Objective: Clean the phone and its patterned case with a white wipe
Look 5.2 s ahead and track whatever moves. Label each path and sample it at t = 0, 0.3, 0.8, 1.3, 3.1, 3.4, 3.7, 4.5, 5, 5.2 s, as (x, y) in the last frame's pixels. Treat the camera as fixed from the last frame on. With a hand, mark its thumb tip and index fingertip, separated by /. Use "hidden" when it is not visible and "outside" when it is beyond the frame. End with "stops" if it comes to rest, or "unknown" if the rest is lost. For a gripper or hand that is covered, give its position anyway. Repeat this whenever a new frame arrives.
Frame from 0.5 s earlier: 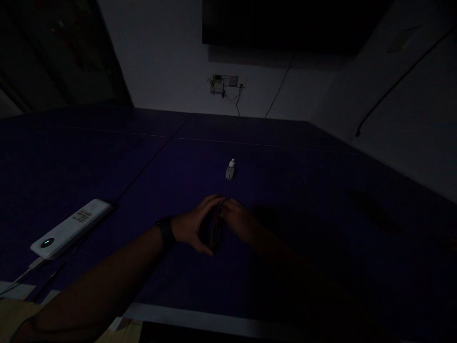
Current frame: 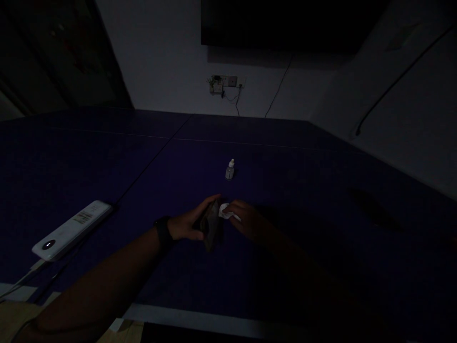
phone in patterned case: (211, 225) (210, 219) (212, 211) (212, 209) (217, 218) (217, 217) (217, 217) (213, 217) stops
white wipe: (226, 211) (224, 224) (227, 227) (220, 227) hidden hidden hidden (223, 222) (220, 226) (221, 241)
left hand: (204, 244)/(220, 198) (196, 213)/(221, 200) (199, 221)/(218, 196) (213, 227)/(222, 203) (218, 243)/(224, 212) (219, 242)/(223, 212) (220, 243)/(223, 212) (212, 223)/(221, 209) (215, 205)/(213, 187) (214, 203)/(214, 188)
right hand: (229, 219)/(220, 219) (221, 229)/(216, 228) (219, 230)/(216, 229) (222, 227)/(215, 228) (218, 235)/(213, 234) unknown

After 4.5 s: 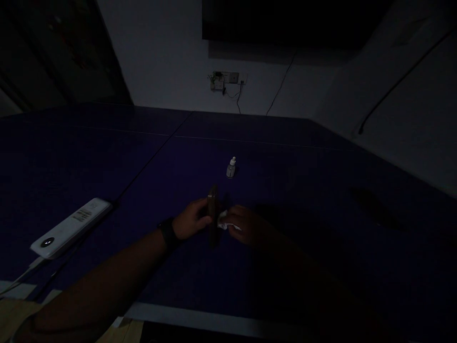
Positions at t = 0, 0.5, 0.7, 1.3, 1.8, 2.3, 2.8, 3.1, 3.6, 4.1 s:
phone in patterned case: (214, 215) (214, 212) (213, 214) (214, 218) (212, 219) (213, 222) (213, 223) (211, 226) stops
white wipe: (224, 220) (220, 224) (221, 239) (220, 215) (219, 215) (220, 213) (219, 223) (222, 205) (222, 210) (222, 226)
left hand: (213, 221)/(222, 207) (216, 203)/(213, 185) (215, 201)/(214, 186) (217, 204)/(218, 191) (216, 204)/(219, 192) (217, 207)/(221, 196) (218, 208)/(222, 197) (218, 210)/(224, 200) (218, 211)/(224, 202) (218, 215)/(225, 203)
right hand: (226, 227)/(217, 226) (219, 231)/(217, 235) (219, 239)/(217, 242) (222, 222)/(215, 223) (219, 224)/(212, 225) (221, 219)/(213, 220) (220, 222)/(212, 223) (222, 213)/(218, 215) (223, 217)/(216, 217) (223, 224)/(213, 223)

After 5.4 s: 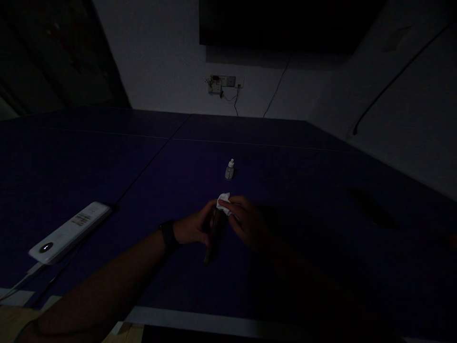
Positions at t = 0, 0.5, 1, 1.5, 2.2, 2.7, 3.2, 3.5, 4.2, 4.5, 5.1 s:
phone in patterned case: (213, 234) (215, 233) (214, 232) (214, 225) (215, 234) stops
white wipe: (224, 203) (221, 216) (223, 210) (232, 200) (240, 204) (237, 203) (226, 208) (225, 210) (224, 213) (226, 217) (225, 207)
left hand: (210, 246)/(226, 202) (218, 242)/(223, 198) (218, 241)/(224, 199) (225, 232)/(219, 193) (231, 240)/(220, 205) (225, 257)/(223, 200) (214, 275)/(218, 202) stops
right hand: (230, 215)/(216, 203) (228, 224)/(212, 216) (230, 219)/(213, 211) (238, 209)/(225, 200) (248, 212)/(233, 209) (238, 212)/(230, 209) (227, 216)/(220, 215) (228, 215)/(221, 218) (230, 217)/(218, 215) (231, 221)/(219, 219) (235, 215)/(221, 212)

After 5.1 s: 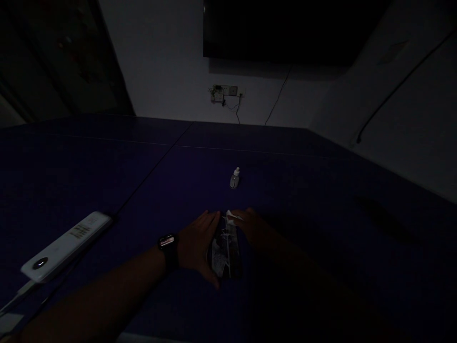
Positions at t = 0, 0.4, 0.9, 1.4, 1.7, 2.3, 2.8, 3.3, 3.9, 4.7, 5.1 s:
white wipe: (231, 217) (229, 219) (232, 221) (230, 218) (232, 221) (231, 217) (228, 219) (229, 225) (231, 220) (228, 230) (229, 227)
right hand: (242, 227)/(227, 223) (241, 227)/(225, 223) (243, 226)/(227, 224) (240, 225)/(225, 220) (241, 228)/(227, 224) (233, 222)/(227, 222) (232, 224)/(225, 225) (234, 228)/(224, 229) (234, 226)/(226, 227) (234, 235)/(227, 237) (234, 233)/(228, 235)

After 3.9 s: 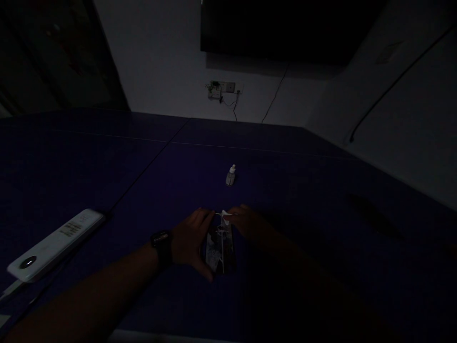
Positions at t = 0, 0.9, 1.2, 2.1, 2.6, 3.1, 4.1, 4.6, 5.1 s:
white wipe: (226, 217) (223, 227) (224, 224) (218, 230) (221, 235) (219, 231) (221, 241) (222, 232) (216, 239)
left hand: (213, 285)/(219, 214) (212, 284)/(218, 214) (212, 285)/(219, 214) (212, 286)/(218, 215) (213, 287)/(218, 215) (213, 286)/(219, 215) (212, 286)/(218, 215) (204, 290)/(219, 215) (205, 287)/(219, 215)
right hand: (229, 223)/(220, 225) (228, 232)/(222, 234) (228, 230)/(222, 232) (221, 231)/(215, 232) (223, 238)/(211, 235) (222, 237)/(211, 232) (221, 243)/(210, 244) (224, 236)/(213, 233) (218, 245)/(206, 241)

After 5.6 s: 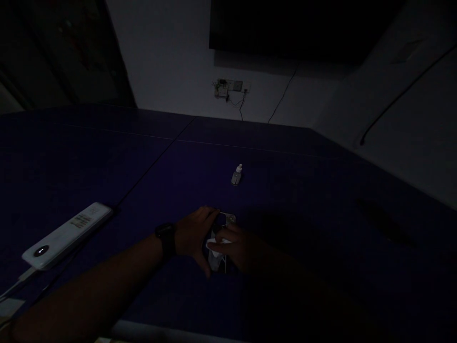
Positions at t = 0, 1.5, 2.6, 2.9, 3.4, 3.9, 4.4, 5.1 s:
white wipe: (216, 246) (227, 256) (237, 267) (233, 242) (231, 224) (233, 271) (230, 233) (230, 240)
right hand: (221, 251)/(208, 248) (225, 261)/(215, 263) (240, 266)/(227, 270) (240, 250)/(225, 244) (236, 227)/(227, 226) (234, 274)/(228, 275) (230, 237)/(226, 239) (231, 245)/(225, 244)

